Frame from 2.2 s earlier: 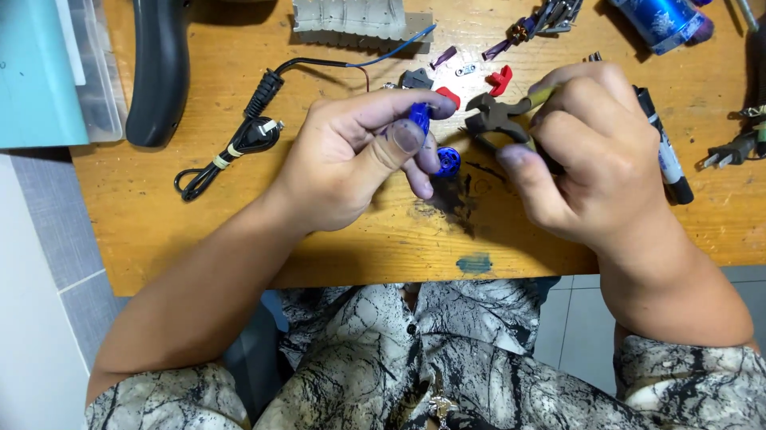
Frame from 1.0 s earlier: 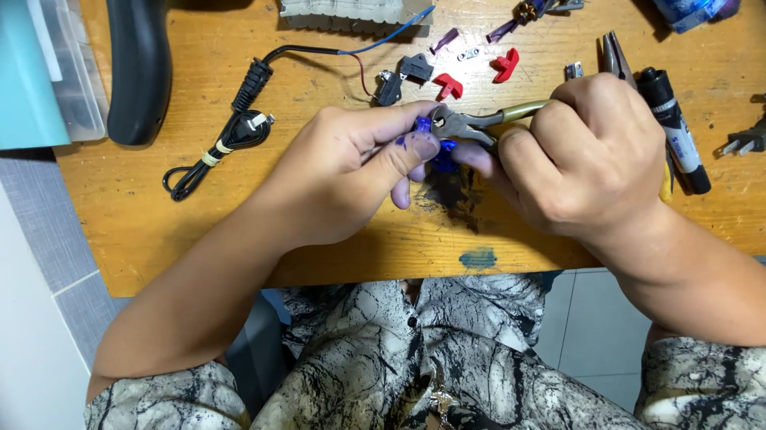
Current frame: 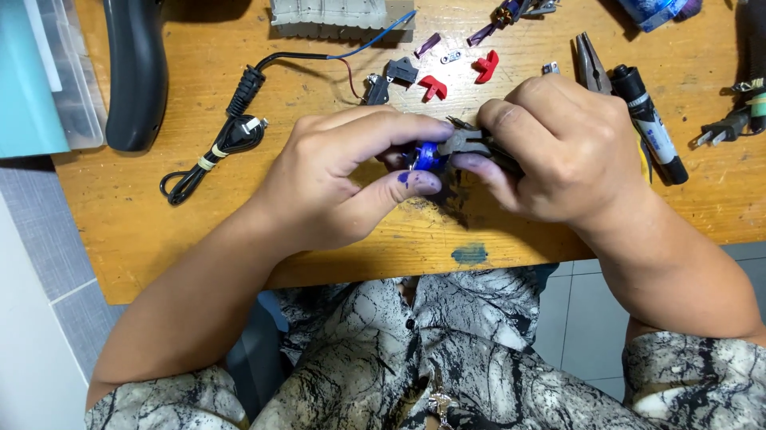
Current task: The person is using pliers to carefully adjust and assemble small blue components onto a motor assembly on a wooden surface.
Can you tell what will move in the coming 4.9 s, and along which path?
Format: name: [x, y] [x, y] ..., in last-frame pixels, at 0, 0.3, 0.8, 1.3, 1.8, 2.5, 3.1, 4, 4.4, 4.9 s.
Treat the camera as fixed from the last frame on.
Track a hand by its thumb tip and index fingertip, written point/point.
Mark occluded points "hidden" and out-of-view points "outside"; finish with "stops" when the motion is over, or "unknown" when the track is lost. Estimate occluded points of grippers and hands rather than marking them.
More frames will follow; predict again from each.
round blue motor end cap: [426, 156] [426, 153] [422, 147] [415, 151] [412, 149] [412, 155] [420, 143] [435, 163] [442, 172] [456, 206]
cutting pliers with olive-green handles: [488, 147] [491, 147] [490, 156] [489, 164] [489, 163] [489, 168] [493, 150] [507, 155] [501, 153] [499, 172]
left hand: [432, 178]/[443, 131] [428, 177]/[447, 136] [412, 160]/[445, 139] [400, 141]/[444, 147] [394, 131]/[435, 136] [397, 132]/[435, 144] [411, 152]/[441, 137] [447, 201]/[460, 130] [461, 220]/[457, 135] [467, 260]/[465, 166]
right hand: [458, 140]/[487, 116] [464, 143]/[490, 116] [468, 158]/[481, 127] [469, 173]/[475, 141] [469, 175]/[476, 146] [470, 179]/[472, 147] [470, 153]/[495, 122] [503, 116]/[525, 103] [473, 147]/[513, 110] [476, 180]/[481, 137]

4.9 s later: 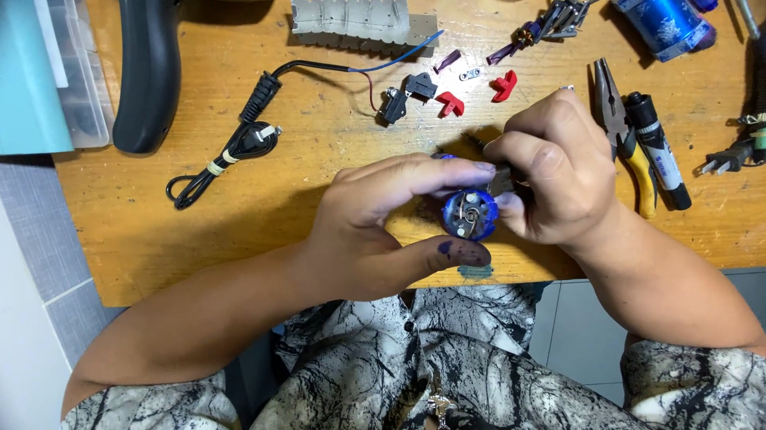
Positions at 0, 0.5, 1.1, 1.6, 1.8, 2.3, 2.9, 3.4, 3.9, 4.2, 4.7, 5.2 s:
round blue motor end cap: [470, 215] [462, 204] [427, 161] [434, 144] [438, 143] [438, 147] [438, 151] [445, 155] [417, 89] [426, 106] [438, 118] [445, 131]
cutting pliers with olive-green handles: [510, 182] [498, 187] [490, 148] [511, 128] [511, 130] [505, 140] [501, 141] [518, 134] [520, 142] [516, 135] [498, 143] [503, 159]
left hand: [479, 269]/[482, 176] [468, 238]/[456, 184] [444, 200]/[426, 140] [441, 167]/[434, 111] [443, 166]/[439, 102] [441, 163]/[441, 117] [438, 163]/[440, 122] [461, 182]/[443, 127] [402, 116]/[438, 69] [420, 136]/[442, 75] [435, 151]/[445, 95] [444, 167]/[456, 112]
right hand: [488, 189]/[492, 146] [473, 188]/[482, 151] [474, 163]/[508, 164] [509, 149]/[530, 157] [506, 149]/[531, 158] [498, 156]/[528, 164] [495, 159]/[524, 167] [519, 142]/[536, 160] [521, 157]/[542, 167] [511, 146]/[545, 147] [484, 152]/[535, 160] [481, 162]/[536, 160]

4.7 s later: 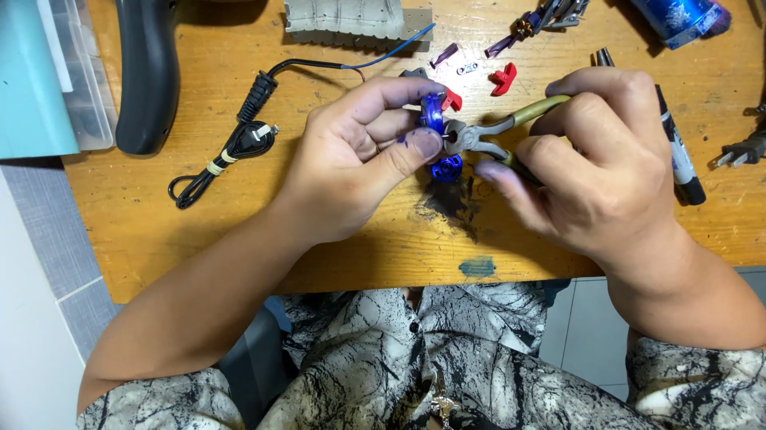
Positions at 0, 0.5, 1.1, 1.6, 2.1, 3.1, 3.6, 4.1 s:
round blue motor end cap: [432, 115] [439, 127] [434, 177] [438, 170] [447, 128] [440, 117] [433, 129] [429, 131]
cutting pliers with olive-green handles: [494, 139] [500, 155] [492, 184] [493, 180] [497, 161] [491, 152] [484, 159] [476, 158]
left hand: [430, 147]/[439, 91] [440, 163]/[450, 108] [436, 190]/[454, 145] [430, 166]/[450, 131] [431, 143]/[437, 107] [418, 141]/[422, 91] [412, 147]/[414, 99] [411, 137]/[410, 112]
right hand: [481, 148]/[532, 155] [479, 158]/[533, 155] [487, 196]/[489, 162] [492, 193]/[488, 166] [498, 175]/[497, 151] [486, 166]/[495, 136] [477, 171]/[491, 144] [472, 168]/[484, 140]

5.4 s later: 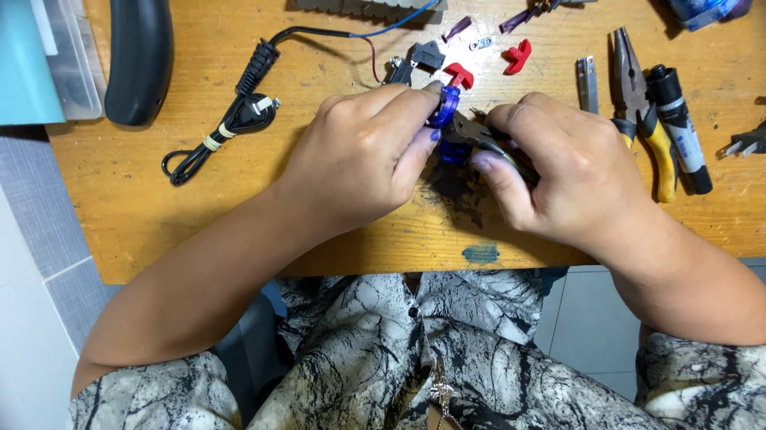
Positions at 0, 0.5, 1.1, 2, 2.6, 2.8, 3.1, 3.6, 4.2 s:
round blue motor end cap: [444, 106] [440, 128] [447, 137] [450, 136] [450, 134] [449, 131] [449, 129] [444, 124] [443, 135]
cutting pliers with olive-green handles: [488, 140] [502, 144] [507, 150] [510, 148] [507, 145] [508, 137] [510, 133] [507, 130] [503, 141]
left hand: [424, 131]/[436, 93] [419, 137]/[464, 93] [440, 144]/[476, 109] [437, 136]/[479, 104] [430, 134]/[477, 106] [431, 131]/[478, 103] [428, 130]/[476, 98] [424, 133]/[471, 90] [427, 137]/[472, 107]
right hand: [487, 154]/[496, 127] [498, 158]/[520, 141] [507, 159]/[561, 188] [506, 157]/[559, 186] [505, 154]/[557, 181] [509, 150]/[555, 178] [507, 144]/[550, 165] [515, 141]/[560, 175] [512, 154]/[549, 188]

